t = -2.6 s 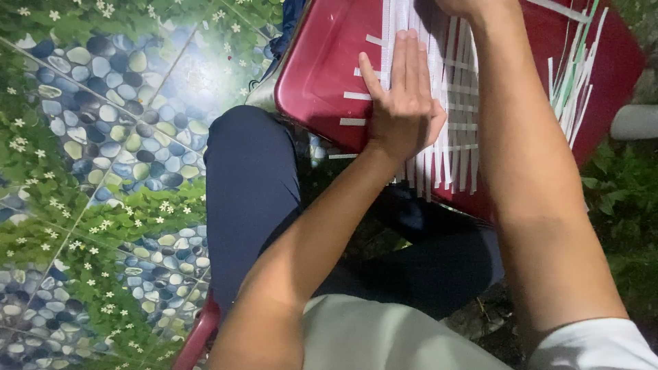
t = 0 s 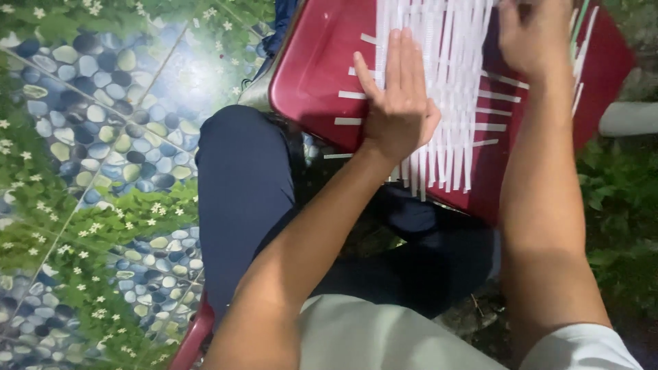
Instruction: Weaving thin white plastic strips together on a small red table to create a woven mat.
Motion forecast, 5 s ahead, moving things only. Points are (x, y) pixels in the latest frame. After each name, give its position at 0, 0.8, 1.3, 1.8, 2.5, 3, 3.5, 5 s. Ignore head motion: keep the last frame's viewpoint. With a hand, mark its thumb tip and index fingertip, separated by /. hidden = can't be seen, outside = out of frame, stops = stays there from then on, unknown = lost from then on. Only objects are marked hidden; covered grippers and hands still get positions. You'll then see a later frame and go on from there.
white plastic strip: hidden (481, 34) (482, 36) (481, 40) (484, 44) (468, 41) (468, 41) hidden
left hand: (410, 97)/(413, 41) (419, 94)/(415, 42) (419, 95)/(416, 41) (413, 100)/(415, 39) (416, 94)/(415, 39) (422, 95)/(415, 40) (422, 99)/(412, 57) (420, 100)/(413, 46)

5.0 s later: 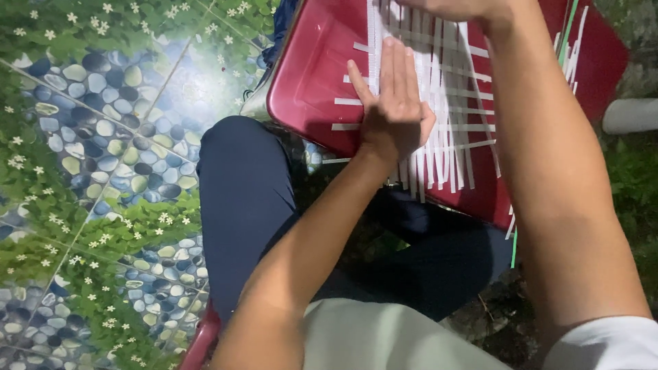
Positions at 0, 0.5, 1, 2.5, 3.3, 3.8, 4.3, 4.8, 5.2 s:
white plastic strip: hidden (521, 61) (527, 65) (537, 65) (485, 48) (482, 51) (489, 51) stops
left hand: (413, 101)/(402, 50) (405, 101)/(394, 68) (422, 92)/(399, 63) (413, 98)/(404, 47) stops

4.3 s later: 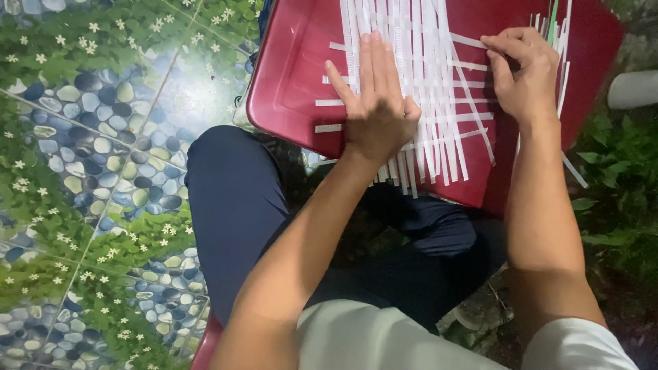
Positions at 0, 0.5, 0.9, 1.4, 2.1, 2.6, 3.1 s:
white plastic strip: (470, 41) (471, 42) (470, 41) (468, 44) (465, 43) (470, 43) (488, 47)
right hand: (495, 48)/(485, 40) (496, 51)/(486, 40) (498, 49)/(487, 39) (492, 52)/(483, 43) (487, 50)/(479, 40) (484, 46)/(482, 28) (385, 19)/(382, 3)

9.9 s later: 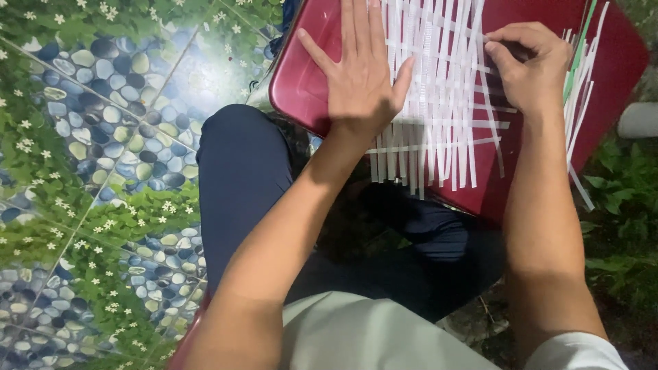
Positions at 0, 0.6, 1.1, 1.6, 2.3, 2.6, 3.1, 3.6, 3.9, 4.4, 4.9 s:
white plastic strip: (477, 36) (475, 34) (475, 31) (477, 29) (474, 21) (473, 18) (476, 36) stops
right hand: (488, 43)/(490, 37) (488, 39)/(488, 33) (488, 37)/(488, 32) (490, 33)/(491, 29) (489, 26)/(487, 21) (493, 22)/(486, 21) (480, 42)/(481, 31) (489, 39)/(482, 29) (496, 38)/(485, 34) (490, 37)/(484, 38) (492, 36)/(487, 31)

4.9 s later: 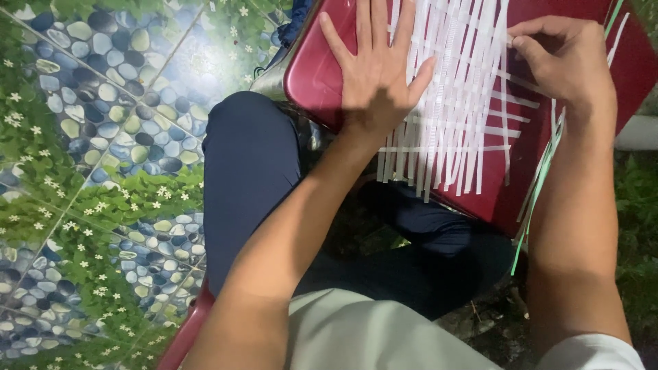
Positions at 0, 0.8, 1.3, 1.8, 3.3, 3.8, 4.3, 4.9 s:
white plastic strip: (502, 38) (552, 42) stops
left hand: (438, 49)/outside (432, 52)/outside (428, 48)/outside (426, 49)/outside (428, 51)/outside (427, 50)/outside (425, 49)/outside (410, 50)/(400, 46)

